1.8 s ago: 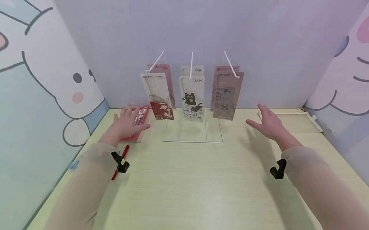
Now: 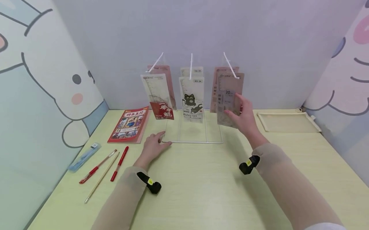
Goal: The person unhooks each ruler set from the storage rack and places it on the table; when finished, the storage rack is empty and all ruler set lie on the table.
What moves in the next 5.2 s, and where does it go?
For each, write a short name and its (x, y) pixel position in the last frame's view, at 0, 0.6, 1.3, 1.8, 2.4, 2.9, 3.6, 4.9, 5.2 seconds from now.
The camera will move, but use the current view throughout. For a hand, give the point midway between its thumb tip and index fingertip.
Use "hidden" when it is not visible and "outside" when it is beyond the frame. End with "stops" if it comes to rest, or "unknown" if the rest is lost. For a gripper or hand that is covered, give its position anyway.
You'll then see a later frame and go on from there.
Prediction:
purple ruler set: (230, 100) (235, 106) (241, 111) (247, 112) (266, 124) (283, 137) (307, 154) (324, 161) (324, 161)
right hand: (233, 102) (239, 104) (247, 109) (253, 111) (272, 118) (289, 128) (314, 145) (332, 155) (331, 154)

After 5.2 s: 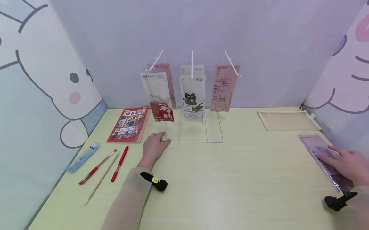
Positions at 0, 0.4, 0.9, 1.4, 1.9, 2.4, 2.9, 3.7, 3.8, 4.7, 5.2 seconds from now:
pink ruler set: (224, 88) (224, 88) (224, 88) (224, 88) (223, 89) (234, 93) (241, 100) (250, 110) (251, 111) (275, 140) (287, 158)
right hand: (332, 153) (310, 140) (263, 118) (236, 96) (228, 87) (236, 84) (242, 90) (252, 102) (253, 102) (277, 125) (286, 143)

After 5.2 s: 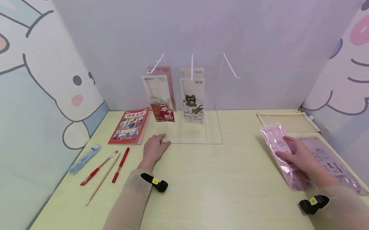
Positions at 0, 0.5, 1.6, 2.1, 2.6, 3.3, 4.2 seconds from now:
pink ruler set: (286, 157) (296, 164) (299, 164) stops
white ruler set with black cat: (193, 101) (193, 101) (193, 101) (193, 101) (193, 101) (203, 101) (211, 107)
right hand: (284, 143) (291, 152) (283, 140) (232, 124) (200, 115) (207, 103) (218, 103)

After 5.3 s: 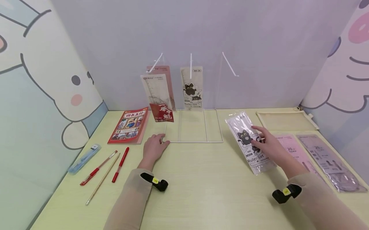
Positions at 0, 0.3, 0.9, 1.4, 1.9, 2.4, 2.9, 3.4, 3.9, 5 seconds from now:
white ruler set with black cat: (250, 143) (254, 152) (267, 160) stops
white ruler set with black cat: (192, 88) (192, 88) (192, 88) (192, 88) (192, 88) (192, 88) (193, 89) (196, 92) (203, 98) (209, 108)
right hand: (254, 134) (257, 146) (269, 157) (271, 157) (242, 128) (208, 106) (195, 91) (201, 87) (204, 87) (209, 98)

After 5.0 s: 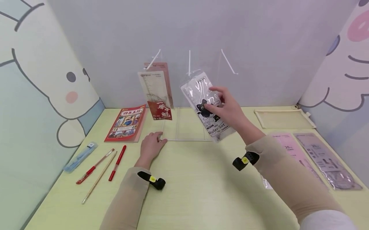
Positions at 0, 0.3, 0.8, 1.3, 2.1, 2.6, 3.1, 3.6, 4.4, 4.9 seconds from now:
white ruler set with black cat: (208, 107) (209, 107) (225, 129) (234, 143) (243, 156) (243, 160) (241, 156) stops
right hand: (208, 96) (210, 97) (226, 116) (234, 131) (239, 146) (239, 150) (232, 139) (198, 121) (158, 107) (167, 97)

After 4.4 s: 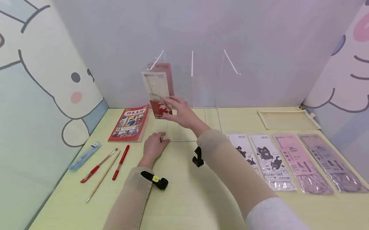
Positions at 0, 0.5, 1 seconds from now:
red and white ruler set: (158, 95) (166, 94) (174, 93)
right hand: (161, 107) (171, 97) (178, 89)

